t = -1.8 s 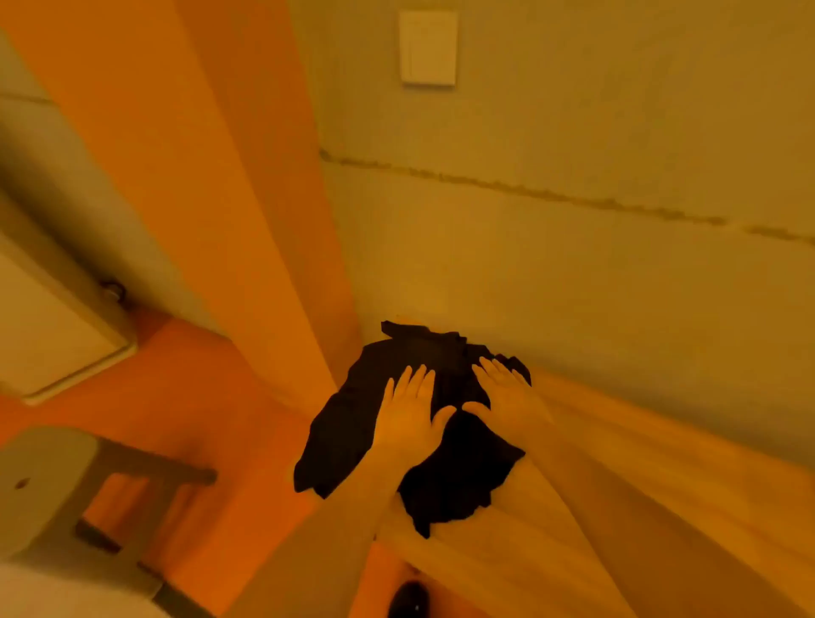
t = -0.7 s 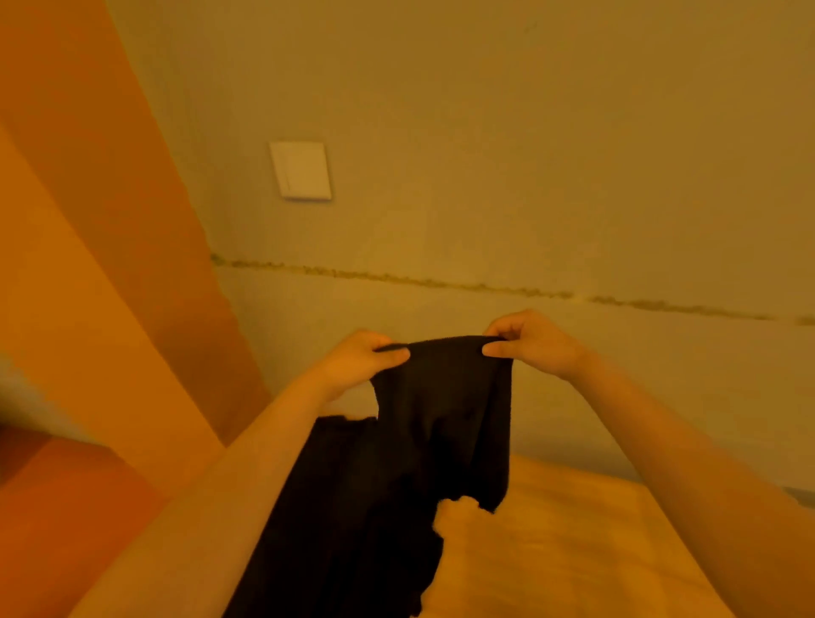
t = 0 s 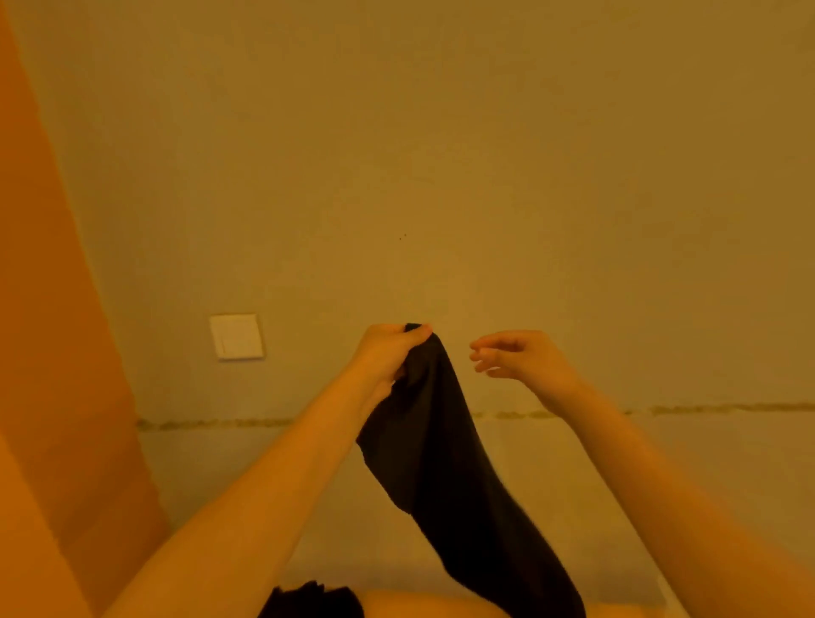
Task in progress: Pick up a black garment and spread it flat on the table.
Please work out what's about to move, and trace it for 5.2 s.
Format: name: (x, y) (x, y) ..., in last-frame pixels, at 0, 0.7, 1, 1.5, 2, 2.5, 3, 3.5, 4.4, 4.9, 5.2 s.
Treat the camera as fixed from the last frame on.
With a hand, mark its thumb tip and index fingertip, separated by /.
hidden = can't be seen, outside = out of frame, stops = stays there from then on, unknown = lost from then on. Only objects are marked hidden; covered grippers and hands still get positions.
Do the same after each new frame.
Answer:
black sleeveless top: (452, 491) (454, 472) (440, 464) (440, 458) (460, 457) (440, 457) (483, 463) (454, 463) (467, 464) (476, 468) (461, 469)
left hand: (432, 327)/(433, 336) (456, 332)/(449, 344) (444, 329)/(435, 344) (436, 317)/(431, 334) (449, 307)/(447, 323) (469, 314)/(452, 329) (459, 346)/(465, 354) (453, 325)/(468, 338) (412, 324)/(410, 337) (370, 325)/(366, 345) (366, 329)/(356, 344)
right hand: (475, 351)/(470, 346) (457, 366)/(455, 372) (473, 338)/(467, 353) (468, 345)/(464, 353) (444, 344)/(447, 351) (444, 350)/(442, 350) (469, 338)/(443, 348) (465, 336)/(455, 351) (524, 327)/(521, 348) (552, 357)/(563, 370) (562, 339)/(571, 358)

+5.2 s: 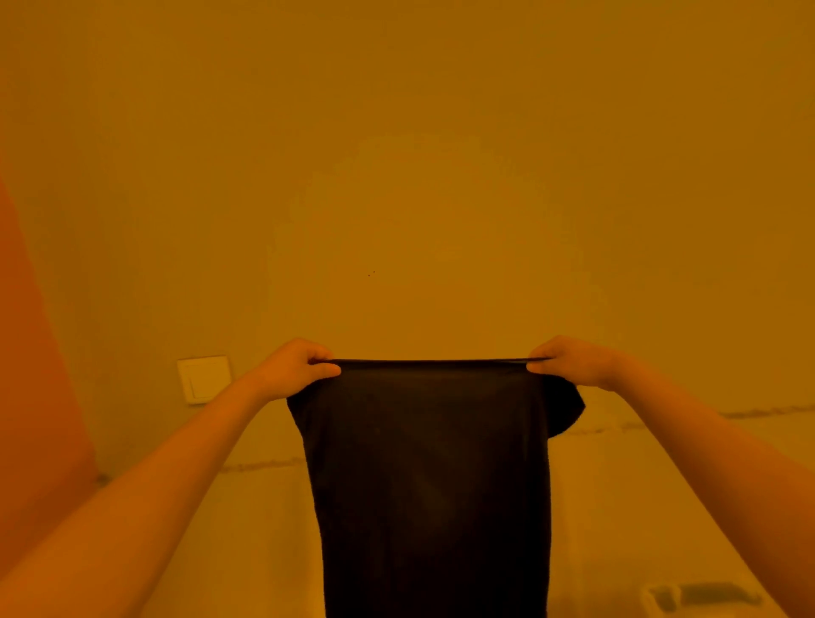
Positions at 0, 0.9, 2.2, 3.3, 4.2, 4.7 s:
black sleeveless top: (433, 503) (443, 502) (455, 491) (467, 606) outside outside
left hand: (337, 366)/(327, 382) (310, 376)/(301, 379) (314, 364)/(308, 365) (299, 593)/(307, 594) outside outside
right hand: (525, 365)/(534, 384) (543, 373)/(560, 368) (588, 348)/(590, 349) (713, 555)/(697, 538) outside outside

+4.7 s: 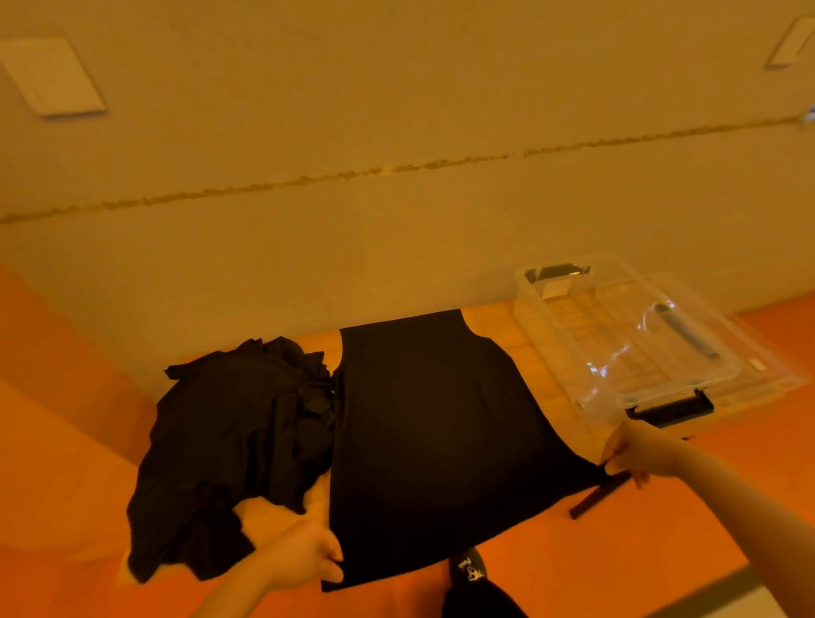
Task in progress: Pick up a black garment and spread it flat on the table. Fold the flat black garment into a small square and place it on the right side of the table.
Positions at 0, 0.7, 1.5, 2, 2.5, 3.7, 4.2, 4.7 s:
black sleeveless top: (433, 440) (436, 404) (457, 443) (454, 458) (444, 381) (426, 370) stops
left hand: (347, 568)/(344, 581) (324, 434)/(332, 444) (341, 541)/(339, 559) (333, 507)/(320, 534) (323, 352)/(326, 360) (401, 417)/(385, 396) (374, 444)/(365, 449) (349, 452)/(356, 445)
right hand: (615, 474)/(614, 473) (622, 392)/(616, 396) (659, 453)/(654, 457) (653, 434)/(646, 438) (545, 294)/(542, 302) (478, 369)/(483, 356) (515, 406)/(518, 408) (544, 418)/(525, 403)

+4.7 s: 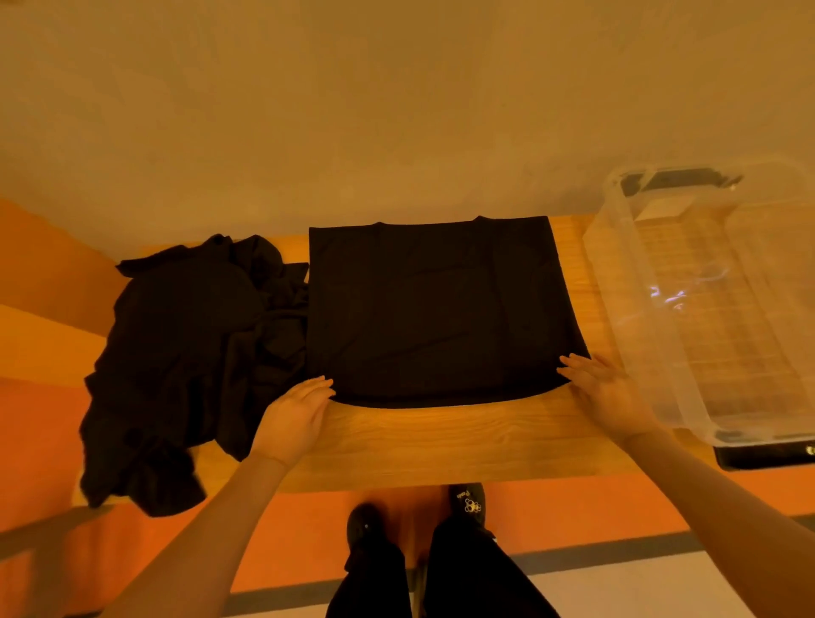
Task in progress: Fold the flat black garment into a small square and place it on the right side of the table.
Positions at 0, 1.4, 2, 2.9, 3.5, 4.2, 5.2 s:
black sleeveless top: (439, 315) (496, 334) (470, 265) (468, 340) (430, 312) (457, 365) (464, 371)
left hand: (320, 406)/(331, 396) (99, 198)/(120, 209) (232, 199)/(246, 209) (236, 225)/(247, 236) (405, 324)/(383, 290) (418, 394)/(405, 352) (359, 490)/(382, 457)
right hand: (582, 399)/(562, 376) outside (712, 143)/(702, 143) (687, 168)/(689, 175) (471, 293)/(484, 275) (514, 370)/(524, 344) (576, 445)/(549, 430)

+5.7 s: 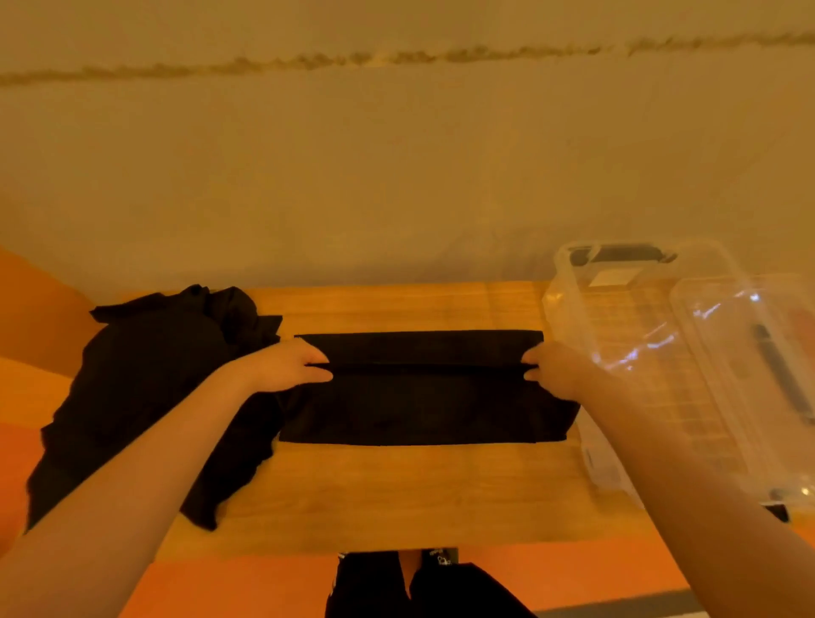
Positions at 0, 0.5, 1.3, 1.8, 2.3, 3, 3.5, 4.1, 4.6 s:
black sleeveless top: (427, 392) (420, 379) (415, 408) (418, 403) (421, 402) (417, 393) (429, 403) stops
left hand: (332, 374)/(320, 389) (368, 385)/(364, 359) (320, 368)/(318, 360) (309, 351)/(309, 355) (381, 405)/(373, 375) (425, 398)/(403, 360) (426, 475)/(420, 431) (443, 562)/(420, 498) (432, 571)/(408, 503)
right hand: (523, 368)/(518, 353) (468, 378)/(478, 346) (510, 367)/(513, 356) (514, 344)/(517, 347) (464, 375)/(480, 357) (481, 408)/(481, 388) (497, 456)/(504, 431) (484, 467)/(489, 463) (492, 466)/(494, 465)

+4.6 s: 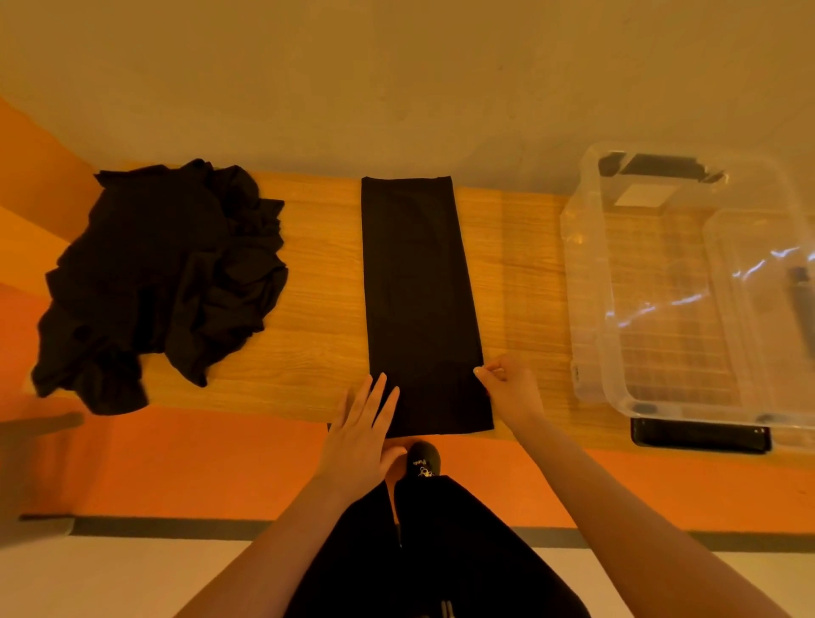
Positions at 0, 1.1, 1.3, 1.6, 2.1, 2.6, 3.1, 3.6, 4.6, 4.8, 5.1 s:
black sleeveless top: (422, 306) (424, 311) (419, 308) (419, 308) (419, 308) (419, 308) (419, 308) (415, 304) (419, 269) (418, 266) (411, 251)
left hand: (403, 452)/(389, 391) (405, 391)/(399, 351) (409, 353)/(397, 309) (390, 362)/(377, 325) (399, 237)/(392, 203) (406, 424)/(411, 385) (357, 461)/(390, 419) (375, 380)/(382, 384) (381, 196)/(378, 199) (381, 193)/(376, 193) (393, 230)/(395, 214)
right hand: (475, 366)/(479, 367) (450, 349)/(458, 306) (425, 332)/(428, 290) (449, 298)/(462, 261) (435, 221)/(446, 191) (427, 370)/(421, 348) (473, 450)/(442, 406) (461, 369)/(448, 368) (448, 203)/(446, 209) (449, 199)/(454, 207) (430, 217)/(439, 197)

